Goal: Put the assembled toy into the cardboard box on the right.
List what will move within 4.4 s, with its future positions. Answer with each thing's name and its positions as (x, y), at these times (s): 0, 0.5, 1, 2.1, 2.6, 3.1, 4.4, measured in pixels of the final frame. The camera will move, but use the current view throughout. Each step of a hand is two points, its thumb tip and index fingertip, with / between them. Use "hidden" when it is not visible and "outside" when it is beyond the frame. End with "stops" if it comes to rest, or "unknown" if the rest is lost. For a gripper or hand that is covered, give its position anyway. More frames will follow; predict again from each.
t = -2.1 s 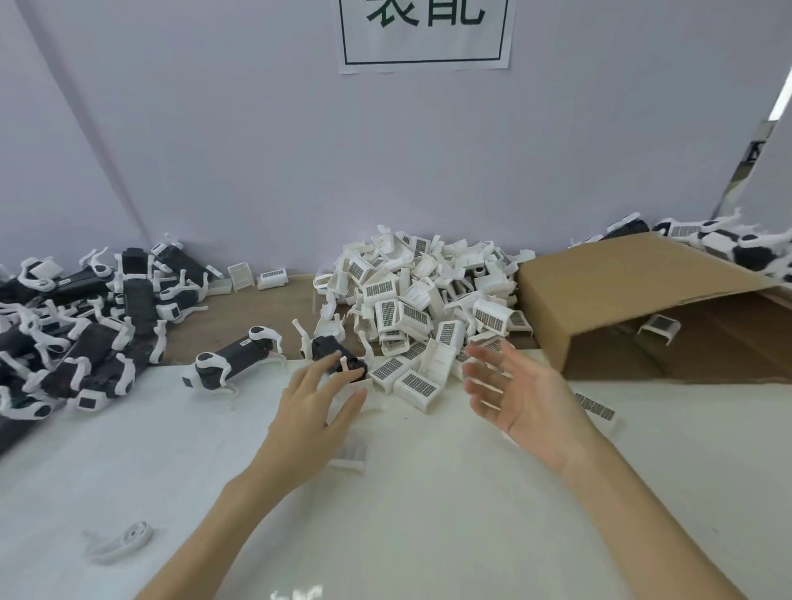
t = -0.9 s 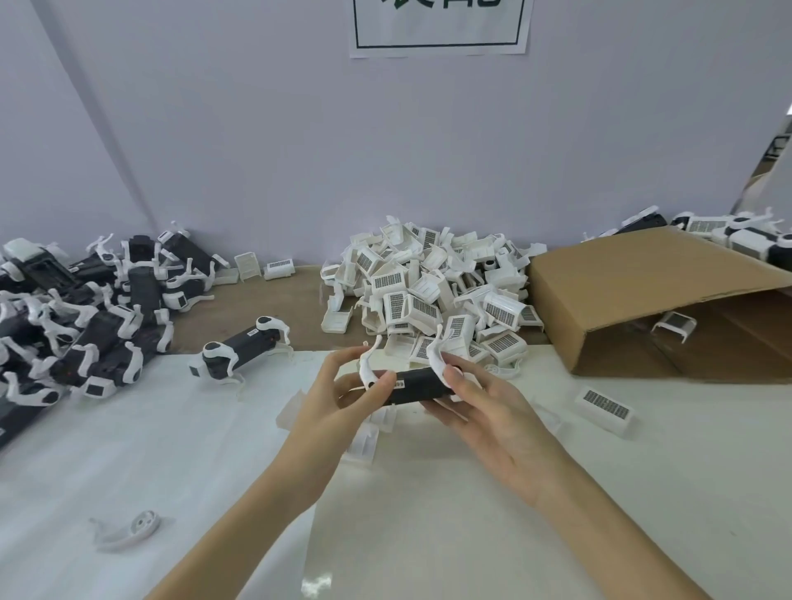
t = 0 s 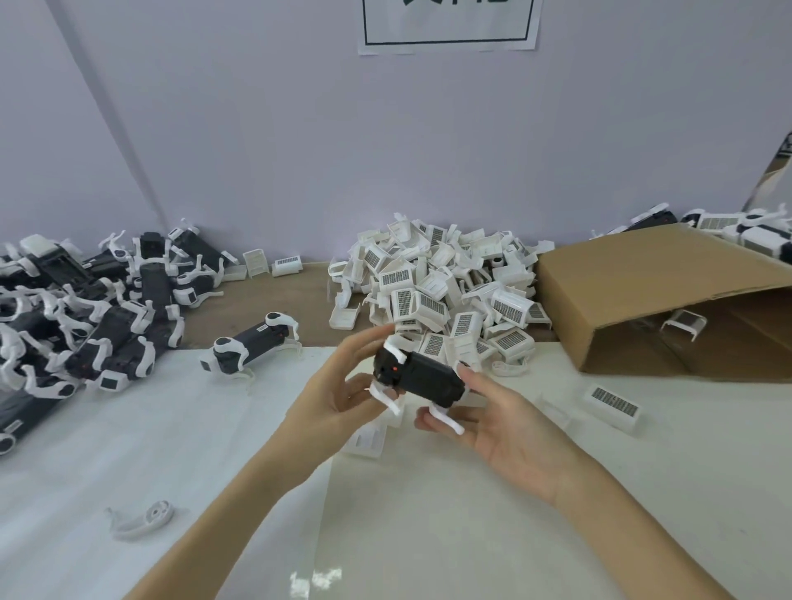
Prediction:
left hand: (384, 406)/(394, 334) (392, 372)/(401, 352) (412, 400)/(411, 360) (404, 361)/(400, 343) (391, 420)/(390, 346) (390, 362)/(396, 368) (389, 361)/(379, 365)
right hand: (454, 365)/(425, 376) (445, 369)/(431, 359) (437, 379)/(446, 356) (446, 393)/(450, 354) (436, 423)/(443, 357) (460, 363)/(440, 362) (458, 360)/(429, 400)

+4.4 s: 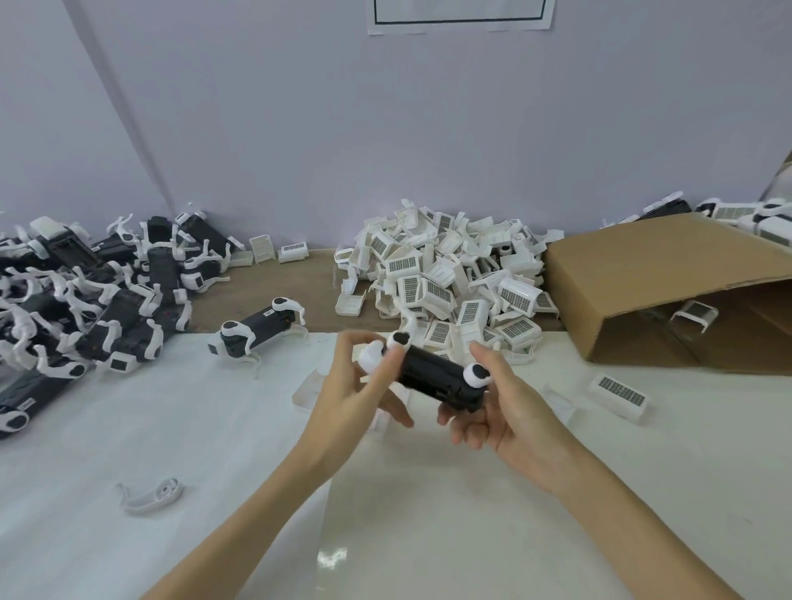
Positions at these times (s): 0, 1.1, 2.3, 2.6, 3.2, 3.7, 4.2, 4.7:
black robot dog toy with white legs: (431, 374) (434, 382) (390, 352) (412, 364) (440, 386) (435, 383) (430, 381) (425, 380)
white cover with dark grille: (490, 379) (490, 379) (495, 359) (506, 353) (509, 355) (466, 353) (436, 365) (428, 367)
left hand: (397, 345)/(386, 350) (458, 405)/(421, 347) (371, 335)/(371, 341) (392, 352)/(394, 350) (418, 373)/(413, 373) (413, 368)/(413, 365) (408, 363)/(408, 346) (426, 385)/(421, 352)
right hand: (465, 346)/(435, 386) (452, 365)/(436, 412) (490, 367)/(487, 342) (496, 344)/(489, 332) (518, 323)/(499, 333) (463, 356)/(458, 336) (425, 401)/(430, 343) (424, 393)/(437, 350)

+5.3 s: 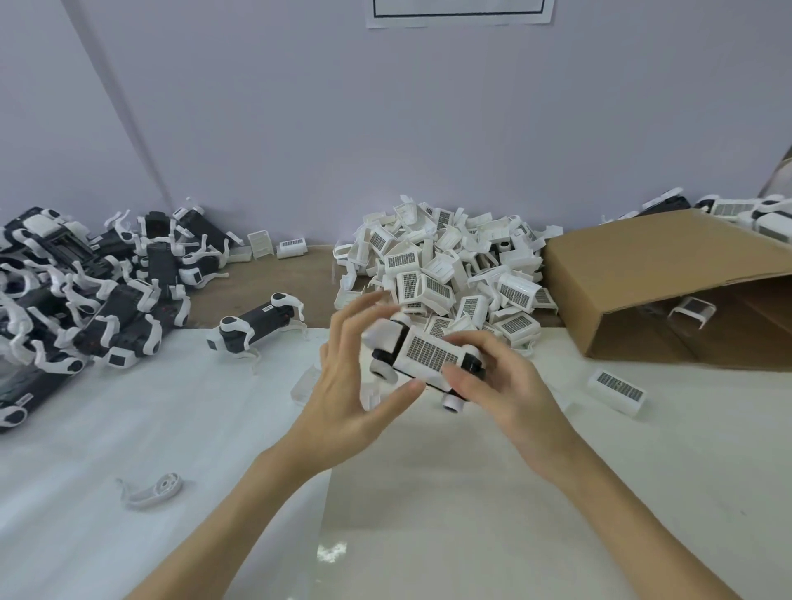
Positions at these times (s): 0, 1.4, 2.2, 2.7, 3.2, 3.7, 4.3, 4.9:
black robot dog toy with white legs: (424, 360) (418, 379) (409, 371) (423, 377) (429, 379) (432, 370) (420, 375) (477, 311)
white cover with dark grille: (428, 356) (420, 374) (417, 359) (432, 366) (446, 375) (451, 375) (425, 374) (486, 293)
left hand: (419, 376)/(402, 313) (406, 351)/(408, 343) (398, 341)/(385, 355) (414, 357)/(419, 351) (454, 413)/(424, 328) (437, 388)/(416, 342) (398, 400)/(399, 353) (341, 323)/(342, 307)
right hand: (445, 369)/(439, 346) (423, 385)/(422, 358) (432, 372)/(418, 362) (433, 394)/(431, 340) (440, 401)/(429, 335) (426, 396)/(435, 334) (424, 421)/(433, 350) (496, 303)/(478, 327)

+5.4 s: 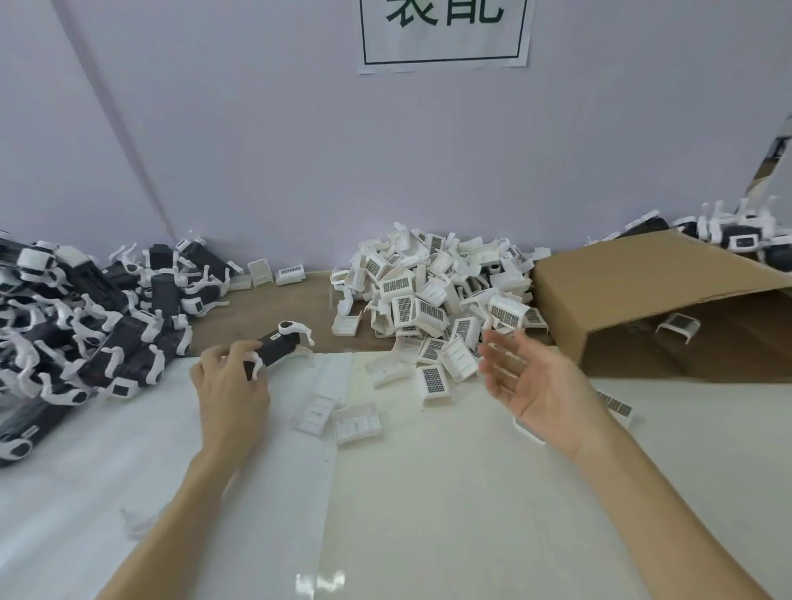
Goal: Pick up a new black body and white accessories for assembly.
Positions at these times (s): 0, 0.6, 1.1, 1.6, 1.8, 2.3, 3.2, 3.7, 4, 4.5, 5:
black robot dog toy with white legs: (270, 350) (412, 380) (431, 403) (414, 390) (415, 388) (415, 385) (416, 388) (421, 387) (430, 401) (419, 399) (417, 385)
left hand: (256, 384)/(258, 354) (371, 388)/(397, 364) (409, 428)/(413, 357) (389, 363)/(394, 372) (390, 367)/(397, 370) (404, 401)/(389, 335) (389, 372)/(398, 363) (403, 369)/(408, 362) (454, 419)/(438, 367) (418, 429)/(404, 363) (399, 403)/(388, 365)
right hand: (510, 329)/(482, 336) (464, 351)/(427, 388) (464, 365)/(425, 434) (438, 373)/(428, 377) (443, 369)/(433, 371) (460, 360)/(426, 366) (433, 375)/(429, 360) (445, 397)/(426, 360) (432, 425)/(413, 387) (424, 426)/(430, 369) (435, 422)/(447, 358)

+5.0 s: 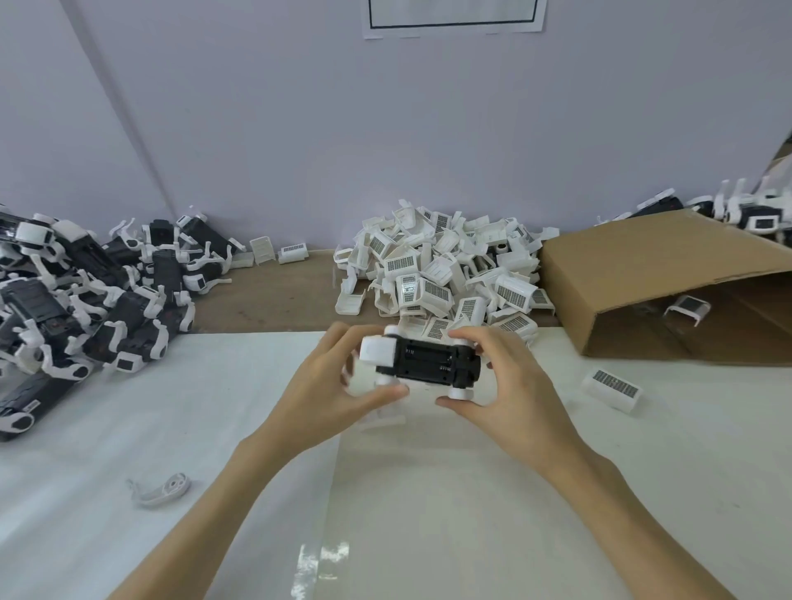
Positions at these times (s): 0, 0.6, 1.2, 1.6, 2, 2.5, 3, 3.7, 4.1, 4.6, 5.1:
black robot dog toy with white legs: (423, 362) (413, 350) (413, 361) (428, 364) (432, 387) (408, 359) (412, 358) (420, 353) (420, 382) (355, 349) (352, 354)
white cover with dark grille: (385, 414) (385, 414) (385, 414) (385, 414) (385, 414) (385, 414) (385, 414) (385, 414) (385, 414) (385, 414) (441, 367)
left hand: (403, 380)/(393, 343) (373, 336)/(366, 320) (383, 336)/(376, 316) (400, 341)/(392, 317) (435, 402)/(423, 351) (409, 376)/(385, 339) (393, 351)/(389, 327) (366, 327)/(389, 317) (386, 343)/(397, 368) (323, 311)/(332, 326) (319, 315)/(322, 324)
right hand: (440, 400)/(453, 336) (435, 369)/(448, 331) (434, 358)/(441, 337) (462, 332)/(452, 353) (470, 345)/(452, 410) (467, 341)/(440, 350) (447, 352)/(435, 368) (459, 344)/(428, 359) (454, 346)/(436, 386) (438, 377)/(421, 349) (433, 384)/(447, 351)

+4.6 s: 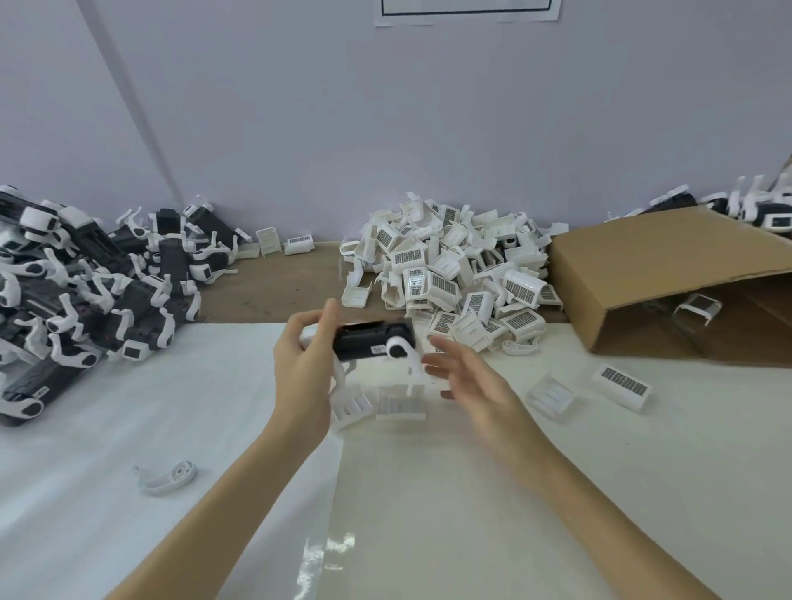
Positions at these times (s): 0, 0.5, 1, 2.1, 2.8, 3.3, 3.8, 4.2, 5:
black robot dog toy with white legs: (363, 341) (359, 346) (415, 387) (430, 387) (423, 361) (428, 371) (430, 378) (443, 388) (457, 365)
white cover with dark grille: (401, 403) (450, 361) (428, 371) (441, 374) (428, 369) (432, 378) (434, 379) (445, 380) (483, 384)
left hand: (331, 302)/(339, 317) (327, 306)/(330, 315) (372, 314)/(399, 328) (430, 381)/(430, 355) (413, 359)/(408, 314) (417, 357)/(418, 329) (419, 358)/(420, 335) (438, 387)/(434, 366) (447, 376)/(435, 344)
right hand: (446, 371)/(429, 342) (440, 377)/(455, 345) (415, 387)/(415, 336) (448, 369)/(423, 377) (435, 376)/(455, 314) (430, 379)/(437, 322) (426, 386)/(442, 329) (462, 347)/(435, 358) (442, 387)/(443, 348)

